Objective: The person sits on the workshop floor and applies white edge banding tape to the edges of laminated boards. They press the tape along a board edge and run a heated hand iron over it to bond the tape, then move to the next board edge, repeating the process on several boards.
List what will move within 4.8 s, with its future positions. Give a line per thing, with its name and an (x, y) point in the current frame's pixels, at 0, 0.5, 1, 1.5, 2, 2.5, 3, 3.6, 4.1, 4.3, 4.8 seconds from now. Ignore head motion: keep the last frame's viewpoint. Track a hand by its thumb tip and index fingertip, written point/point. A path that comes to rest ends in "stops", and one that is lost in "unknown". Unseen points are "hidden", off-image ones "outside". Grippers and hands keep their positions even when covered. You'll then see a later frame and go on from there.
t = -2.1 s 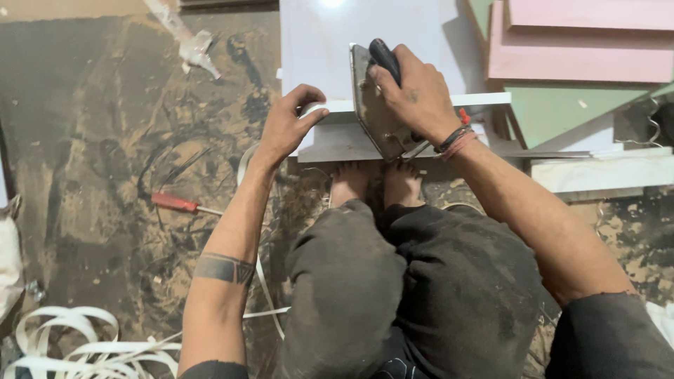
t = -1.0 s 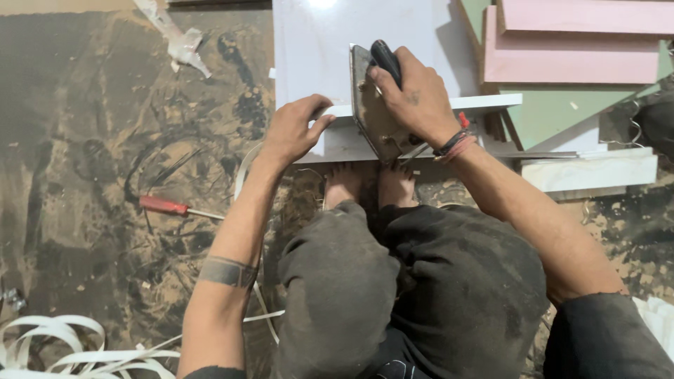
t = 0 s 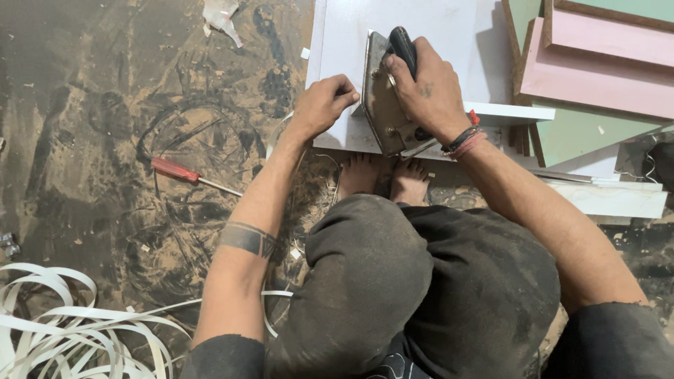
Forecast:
hand iron with black handle: (392, 95) (390, 93) (390, 92) (391, 93) (396, 94) (497, 101) (508, 102) (456, 104) (598, 137) (581, 221) (532, 254)
white edge banding tape: (276, 137) (264, 149) (253, 153) stops
left hand: (362, 93)/(355, 93) (361, 89)/(353, 88) (336, 141)/(334, 125) (362, 107)/(366, 82) (352, 104)/(359, 80) (365, 102)/(365, 91) (377, 102)/(377, 89) (357, 107)/(357, 95) (352, 107)/(353, 93) (350, 107)/(350, 87) (344, 94)/(347, 90)
right hand: (391, 57)/(410, 65) (392, 58)/(412, 60) (388, 58)/(409, 63) (386, 59)/(406, 65) (390, 62)/(410, 66) (499, 69)/(520, 69) (513, 69)/(532, 74) (435, 75)/(451, 68) (594, 104)/(597, 109) (573, 199)/(573, 203) (523, 231)/(537, 235)

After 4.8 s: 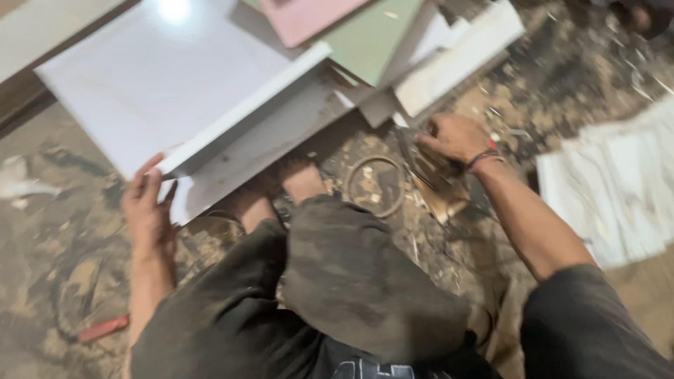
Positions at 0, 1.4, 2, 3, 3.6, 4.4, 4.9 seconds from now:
green laminated board with white edge: (247, 116) (238, 122) (236, 121) (249, 114) (254, 118) (248, 140) (271, 179)
left hand: (155, 168)/(159, 159) (169, 161)/(186, 153) (253, 124)/(235, 74) (208, 163)/(180, 143) (211, 161)/(185, 143) (225, 161)/(188, 135) (209, 203)/(193, 187)
right hand: (416, 138)/(431, 130) (185, 128)/(210, 120) (237, 80)/(262, 87) (291, 67)/(303, 72) (321, 112)/(298, 65) (312, 89)/(307, 40) (344, 150)/(341, 132)

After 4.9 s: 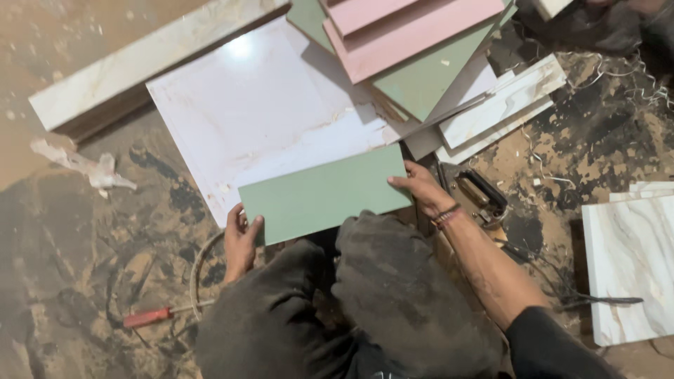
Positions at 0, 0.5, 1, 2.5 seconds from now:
green laminated board with white edge: (324, 195) (560, 142) (611, 136) (560, 122)
pink laminated board: (374, 11) (374, 11) (374, 11) (402, 21)
left hand: (262, 212)/(250, 196) (277, 200)/(280, 189) (290, 216)/(291, 208) (264, 252)/(263, 235)
right hand: (388, 178)/(387, 162) (560, 217)/(565, 205) (614, 156)/(564, 156) (363, 124)/(376, 71)

